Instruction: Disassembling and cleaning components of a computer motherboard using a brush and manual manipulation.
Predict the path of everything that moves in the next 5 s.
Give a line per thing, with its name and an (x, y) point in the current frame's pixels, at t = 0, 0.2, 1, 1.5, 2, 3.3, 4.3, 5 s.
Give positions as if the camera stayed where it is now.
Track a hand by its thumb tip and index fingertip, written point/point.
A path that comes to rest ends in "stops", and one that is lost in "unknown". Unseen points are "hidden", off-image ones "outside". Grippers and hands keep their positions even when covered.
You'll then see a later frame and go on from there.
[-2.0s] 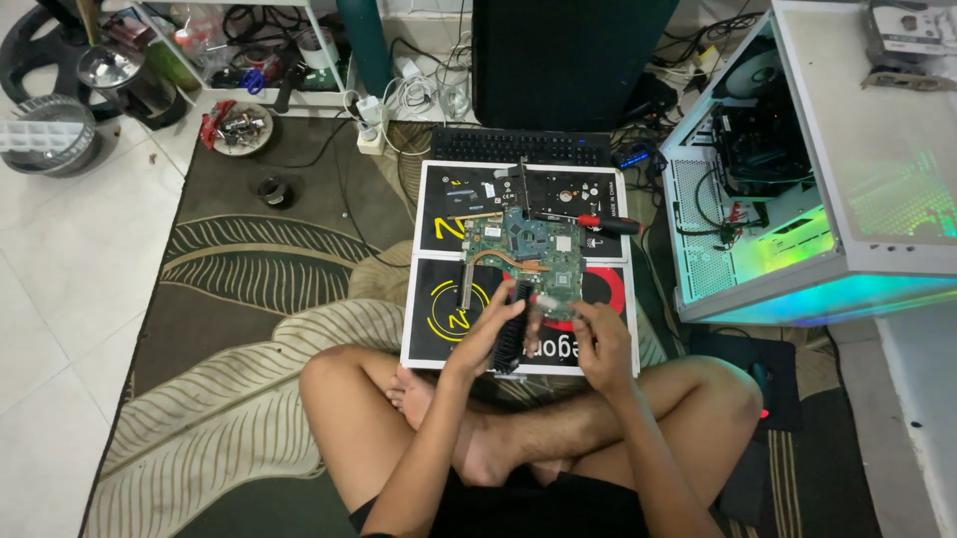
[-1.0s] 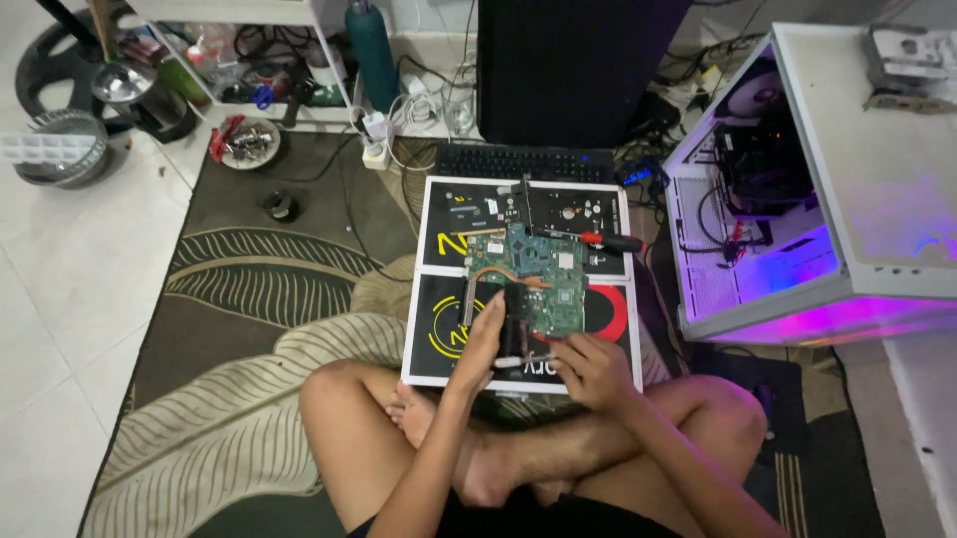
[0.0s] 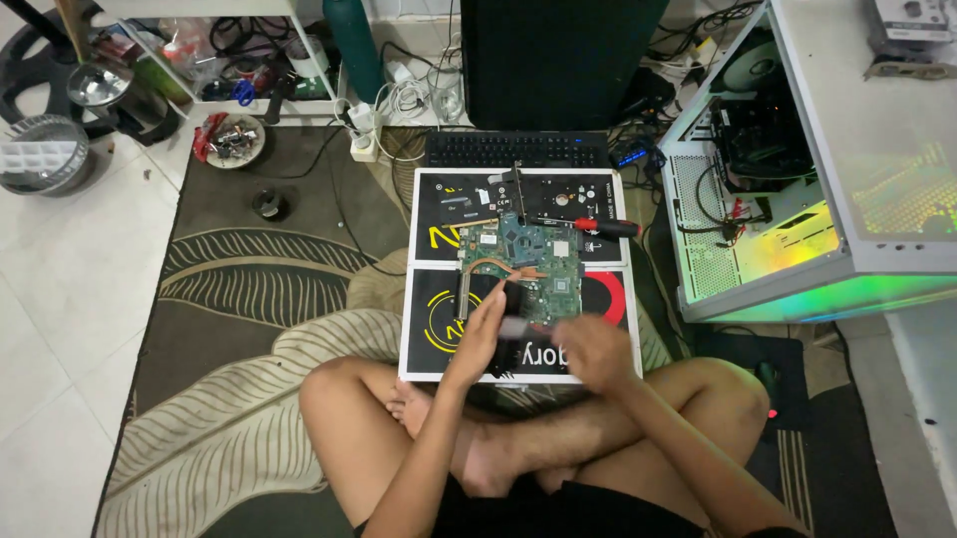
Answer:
toothbrush: (550, 332) (567, 312) (560, 318) (579, 311) (565, 314) (560, 319) (541, 346) (547, 335)
right hand: (558, 337)/(556, 331) (570, 315)/(568, 312) (566, 321)/(563, 319) (580, 316)/(574, 313) (564, 321)/(563, 316) (562, 324)/(563, 317) (548, 348)/(548, 346) (553, 339)/(544, 329)

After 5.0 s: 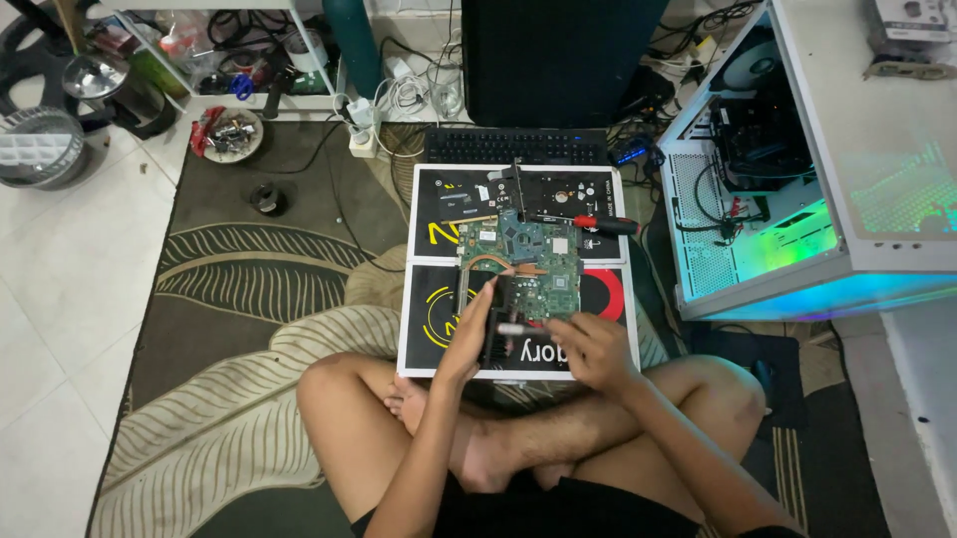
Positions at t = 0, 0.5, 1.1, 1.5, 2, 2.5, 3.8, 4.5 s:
toothbrush: (547, 330) (551, 326) (553, 327) (544, 334) (545, 334) (545, 338) (570, 305) (540, 346)
right hand: (553, 334)/(545, 324) (560, 325)/(548, 318) (567, 327)/(552, 318) (548, 330)/(550, 322) (562, 332)/(539, 325) (553, 333)/(540, 330) (578, 310)/(565, 297) (549, 342)/(534, 336)

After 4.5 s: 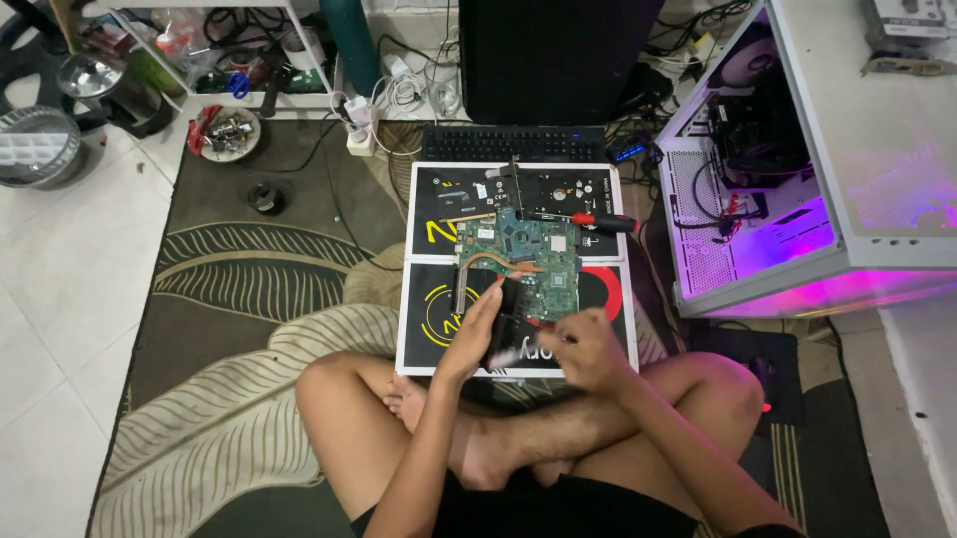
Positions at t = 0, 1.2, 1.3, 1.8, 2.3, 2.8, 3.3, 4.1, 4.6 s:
toothbrush: (538, 345) (540, 339) (546, 328) (540, 339) (533, 353) (542, 341) (561, 317) (564, 309) (570, 304)
right hand: (548, 341)/(533, 335) (559, 337)/(536, 329) (566, 331)/(545, 321) (549, 334)/(540, 332) (545, 347)/(532, 340) (552, 341)/(542, 332) (566, 318)/(559, 309) (569, 308)/(558, 302) (574, 311)/(561, 299)

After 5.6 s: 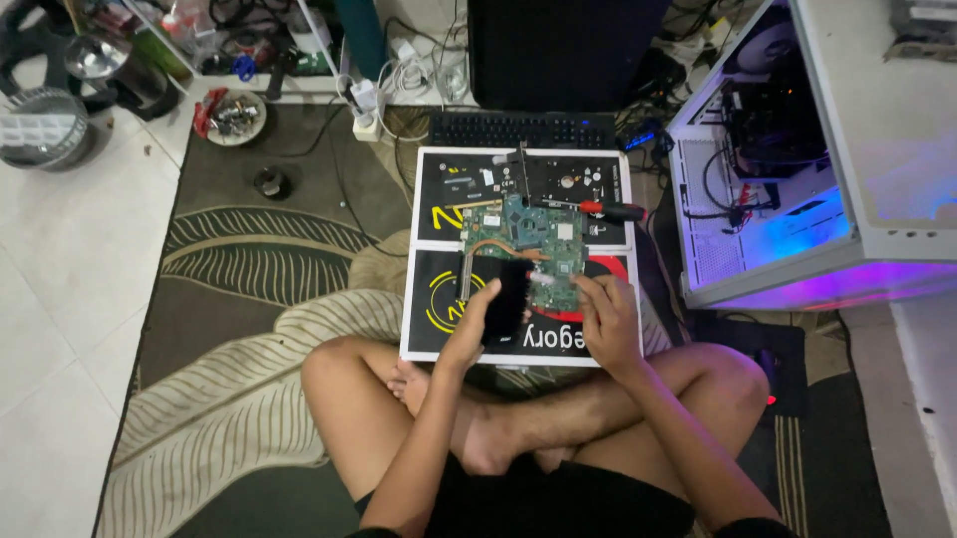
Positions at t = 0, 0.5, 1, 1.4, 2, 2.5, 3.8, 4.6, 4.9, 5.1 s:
toothbrush: (577, 284) (552, 300) (553, 301) (551, 302) (546, 299) (546, 296) (568, 294) (562, 295) (550, 314) (561, 301)
left hand: (512, 272)/(513, 272) (500, 288)/(511, 277) (493, 284)/(520, 276) (479, 288)/(514, 278) (478, 287)/(509, 280) (482, 282)/(515, 271) (499, 291)/(509, 276) (486, 279)/(502, 259) (491, 279)/(504, 259) (498, 283)/(512, 259)
right hand: (580, 293)/(568, 280) (562, 306)/(553, 294) (565, 307)/(553, 297) (563, 313)/(552, 298) (563, 311)/(548, 294) (564, 308)/(547, 290) (580, 302)/(565, 287) (574, 304)/(557, 294) (570, 319)/(548, 306) (577, 310)/(560, 299)

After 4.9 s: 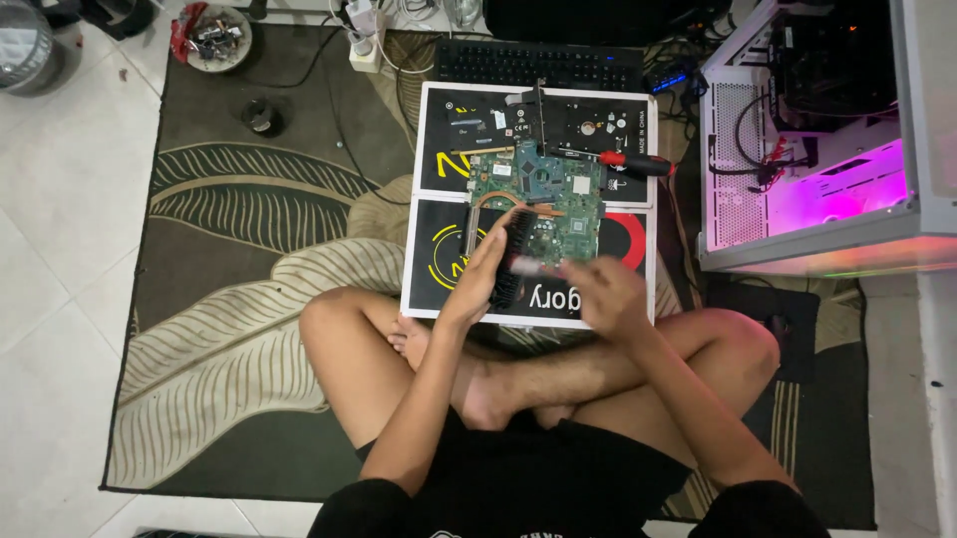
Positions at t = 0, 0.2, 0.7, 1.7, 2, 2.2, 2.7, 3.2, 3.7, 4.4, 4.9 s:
toothbrush: (562, 271) (575, 256) (570, 266) (554, 292) (557, 290) (545, 308) (544, 309) (554, 285) (557, 278) (559, 273) (555, 280)
left hand: (500, 231)/(515, 208) (507, 235)/(524, 209) stops
right hand: (583, 276)/(560, 262) (592, 267)/(574, 255) (593, 274)/(570, 260) (565, 289)/(554, 282) (574, 289)/(563, 282) (557, 300)/(551, 298) (556, 296)/(551, 299) (562, 288)/(554, 275) (563, 284)/(559, 275) (567, 278)/(560, 265) (561, 283)/(552, 272)

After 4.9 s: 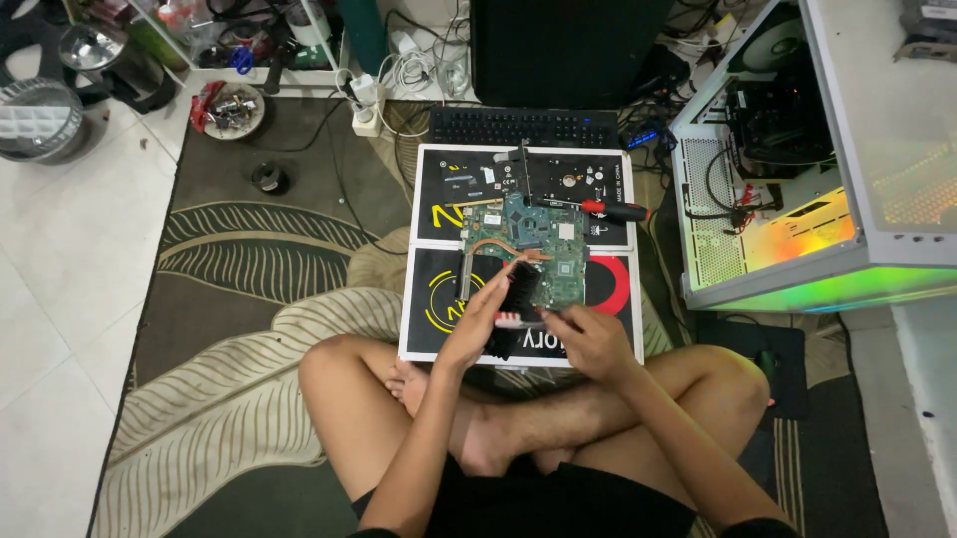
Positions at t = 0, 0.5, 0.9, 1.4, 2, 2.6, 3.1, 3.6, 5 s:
black finned heatsink: (514, 308) (516, 305) (514, 310) (509, 309) (509, 305) (516, 315) (516, 316) (517, 298) (543, 335)
toothbrush: (544, 323) (543, 326) (577, 300) (560, 316) (548, 327) (575, 304) (584, 293) (592, 276) (555, 372)
left hand: (503, 281)/(520, 261) (508, 280)/(527, 256) (503, 282)/(519, 263) (498, 279)/(515, 257) (499, 276)/(519, 254) (509, 285)/(525, 266) (510, 286)/(524, 268) (514, 293)/(501, 268) (560, 354)/(559, 316)
right hand: (550, 326)/(541, 316) (547, 327)/(543, 322) (572, 299)/(573, 289) (560, 315)/(561, 306) (557, 326)/(558, 322) (575, 303)/(573, 297) (583, 292)/(581, 290) (592, 281)/(585, 274) (565, 402)/(561, 373)

